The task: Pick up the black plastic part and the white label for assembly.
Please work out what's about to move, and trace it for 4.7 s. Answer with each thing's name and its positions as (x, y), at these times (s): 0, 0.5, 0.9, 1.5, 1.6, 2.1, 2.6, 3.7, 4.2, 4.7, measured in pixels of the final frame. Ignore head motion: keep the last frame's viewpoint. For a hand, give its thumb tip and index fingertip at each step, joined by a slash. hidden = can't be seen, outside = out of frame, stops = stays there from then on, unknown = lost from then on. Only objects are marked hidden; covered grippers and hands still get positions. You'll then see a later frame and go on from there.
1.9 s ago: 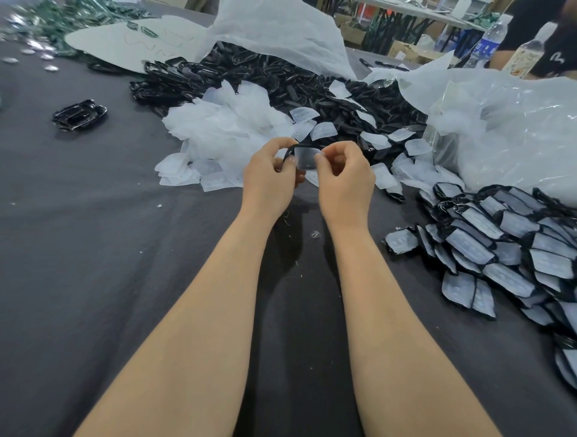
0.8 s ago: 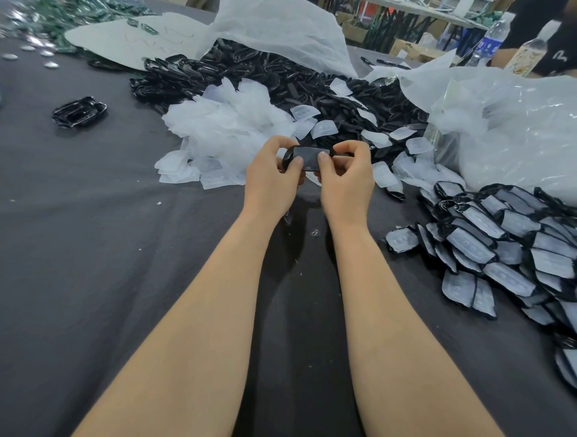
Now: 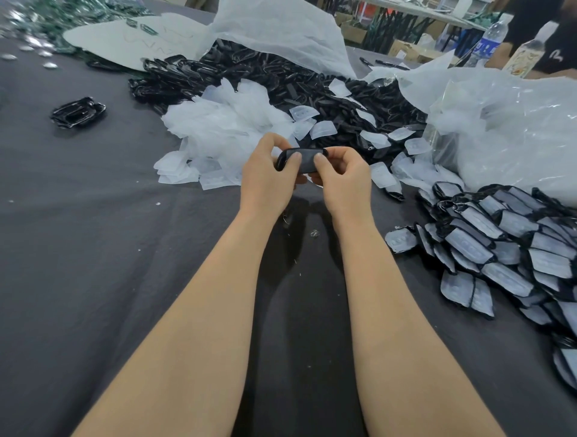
left hand: (296, 154)/(294, 152) (296, 158)/(294, 155) (295, 159)/(292, 157) (294, 158)/(294, 157) (298, 159)/(297, 158) (290, 155)/(291, 155) (294, 162)/(295, 145) (282, 168)/(296, 144) (288, 165)/(292, 143) (281, 165)/(286, 141)
right hand: (318, 157)/(318, 154) (306, 159)/(317, 158) (307, 162)/(314, 159) (310, 161)/(314, 159) (304, 162)/(315, 160) (317, 160)/(316, 156) (317, 161)/(323, 151) (320, 171)/(320, 159) (313, 173)/(317, 159) (312, 172)/(316, 155)

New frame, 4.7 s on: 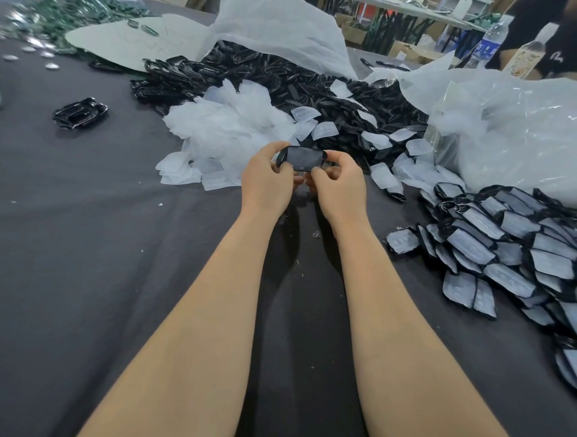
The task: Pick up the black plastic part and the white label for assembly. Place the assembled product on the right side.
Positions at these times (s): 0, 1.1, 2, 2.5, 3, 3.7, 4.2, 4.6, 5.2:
black plastic buckle: (301, 159) (303, 160) (303, 161) (453, 178) hidden hidden hidden hidden hidden
translucent white label: (304, 159) (305, 160) (305, 161) (455, 179) hidden hidden hidden hidden hidden
black plastic buckle frame: hidden hidden hidden hidden hidden hidden (77, 104) (162, 119) (295, 141)
left hand: (283, 165)/(288, 141) (284, 164)/(290, 143) (290, 158)/(294, 147) (436, 167)/(432, 156) (473, 177)/(460, 167) (167, 103)/(168, 90) (122, 136)/(118, 133) (141, 124)/(150, 107) (299, 144)/(298, 134)
right hand: (314, 172)/(318, 156) (315, 170)/(318, 157) (316, 160)/(319, 156) (479, 178)/(480, 179) (522, 212)/(527, 200) (234, 127)/(222, 114) (190, 105)/(186, 99) (266, 98)/(258, 92) (358, 162)/(355, 155)

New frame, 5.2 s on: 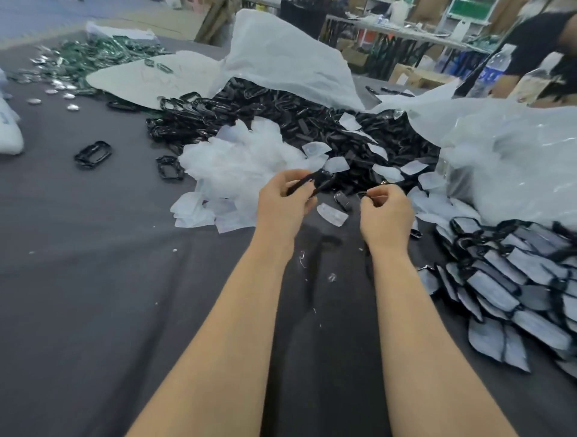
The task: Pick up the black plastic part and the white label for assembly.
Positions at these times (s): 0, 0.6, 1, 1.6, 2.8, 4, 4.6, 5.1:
black plastic buckle frame: (308, 182) (310, 191) (304, 184) (303, 183) (312, 187) (311, 186) (227, 144) (249, 143)
small black plastic insert: (370, 196) (330, 190) (342, 182) (314, 193) (315, 189) (314, 187) (231, 143) (254, 142)
left hand: (312, 184)/(312, 176) (307, 188)/(316, 184) (289, 187)/(288, 178) (287, 191)/(290, 183) (302, 190)/(301, 183) (300, 185)/(304, 180) (221, 153)/(214, 147) (245, 151)/(238, 147)
right hand: (371, 199)/(368, 191) (326, 191)/(323, 192) (341, 190)/(346, 176) (316, 204)/(316, 172) (325, 184)/(331, 182) (327, 184)/(333, 183) (265, 206)/(264, 208) (266, 207)/(269, 213)

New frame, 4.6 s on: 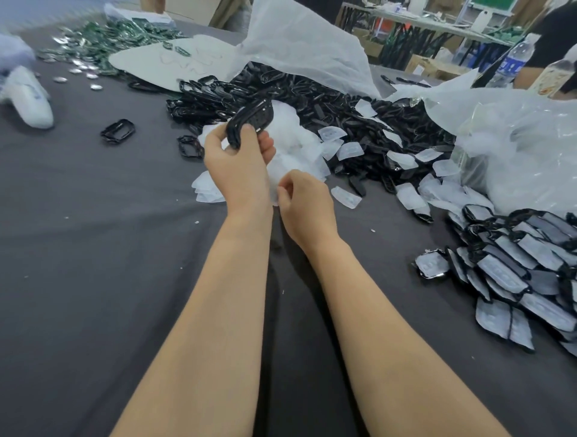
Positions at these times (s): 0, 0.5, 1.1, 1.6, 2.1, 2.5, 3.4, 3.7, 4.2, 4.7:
black plastic buckle frame: (250, 122) (271, 121) (276, 118) (302, 160) (329, 156) (316, 168) (335, 171) (342, 173) (343, 179) (345, 180)
small black plastic insert: (254, 121) (276, 120) (280, 117) (307, 160) (334, 157) (321, 168) hidden hidden hidden hidden
translucent white label: hidden hidden hidden (342, 173) (348, 177) (353, 179) (346, 173) (350, 173) (346, 179) (348, 180)
left hand: (244, 130)/(238, 124) (266, 129)/(261, 124) (270, 125)/(264, 121) (296, 166)/(290, 158) (322, 160)/(319, 152) (307, 171)/(305, 164) (328, 174)/(333, 159) (333, 166)/(338, 162) (333, 178)/(334, 166) (335, 179)/(334, 168)
right hand: (283, 186)/(281, 187) (283, 186)/(287, 192) (302, 166)/(299, 167) (346, 186)/(351, 181) (319, 200)/(316, 199) (355, 184)/(363, 179) (359, 173)/(362, 173) (359, 173)/(375, 166) (356, 176)/(358, 179) (361, 176)/(358, 179)

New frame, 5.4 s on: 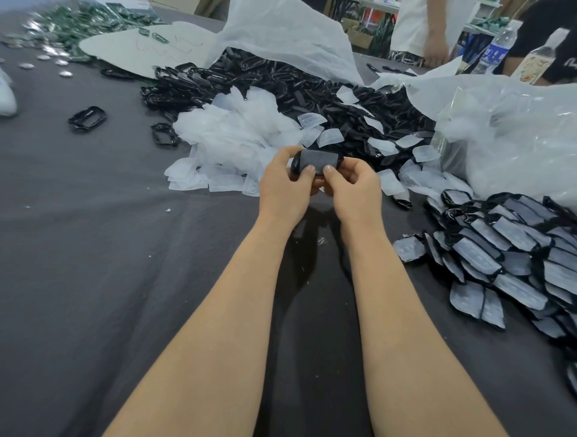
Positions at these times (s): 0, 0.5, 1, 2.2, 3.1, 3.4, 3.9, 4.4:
black plastic buckle frame: (316, 164) (318, 166) (316, 168) (317, 171) stops
translucent white label: (318, 163) (319, 166) (318, 168) (319, 171) stops
left hand: (309, 168)/(306, 153) (314, 169)/(309, 154) (316, 167)/(312, 159) (316, 173)/(321, 166) (317, 169)/(320, 173) (313, 170)/(320, 172) (309, 168)/(319, 169) (306, 168)/(307, 165)
right hand: (326, 167)/(329, 162) (332, 163)/(330, 164) (326, 165)/(329, 165) (328, 169)/(327, 167) (332, 166)/(331, 167) (324, 167)/(331, 164) (325, 166)/(320, 171) (331, 168)/(323, 171)

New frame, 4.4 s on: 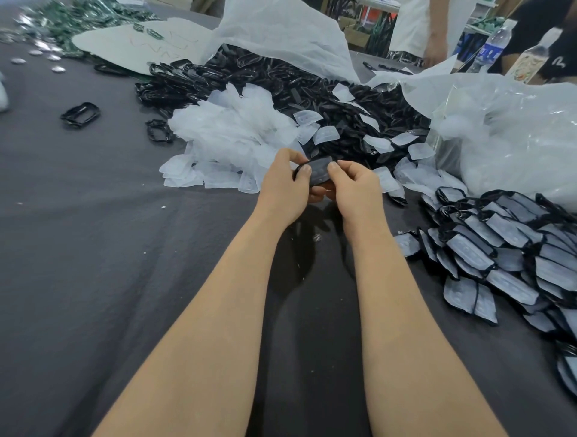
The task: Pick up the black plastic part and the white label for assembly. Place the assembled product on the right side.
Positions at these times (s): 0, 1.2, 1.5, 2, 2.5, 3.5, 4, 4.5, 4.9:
black plastic buckle frame: (315, 171) (315, 164) (313, 163) (316, 167) (310, 163) (544, 211) hidden hidden hidden
translucent white label: (318, 171) (317, 164) (315, 163) (319, 167) (313, 163) (547, 210) hidden hidden hidden
black plastic buckle frame: (160, 131) (160, 131) (160, 131) (160, 131) (160, 131) (160, 131) (160, 131) (155, 126) (125, 115)
left hand: (303, 165)/(304, 162) (300, 164)/(300, 156) (300, 168)/(299, 157) (301, 169)/(303, 159) (298, 162)/(299, 158) (513, 196)/(500, 183) (271, 112)/(277, 104) (108, 126)/(109, 112) (110, 102)/(107, 105)
right hand: (328, 165)/(320, 168) (322, 170)/(324, 163) (328, 170)/(321, 163) (331, 166)/(327, 168) (323, 167)/(326, 163) (574, 224)/(576, 219) (287, 137)/(280, 138) (167, 145)/(168, 146) (137, 111)/(137, 118)

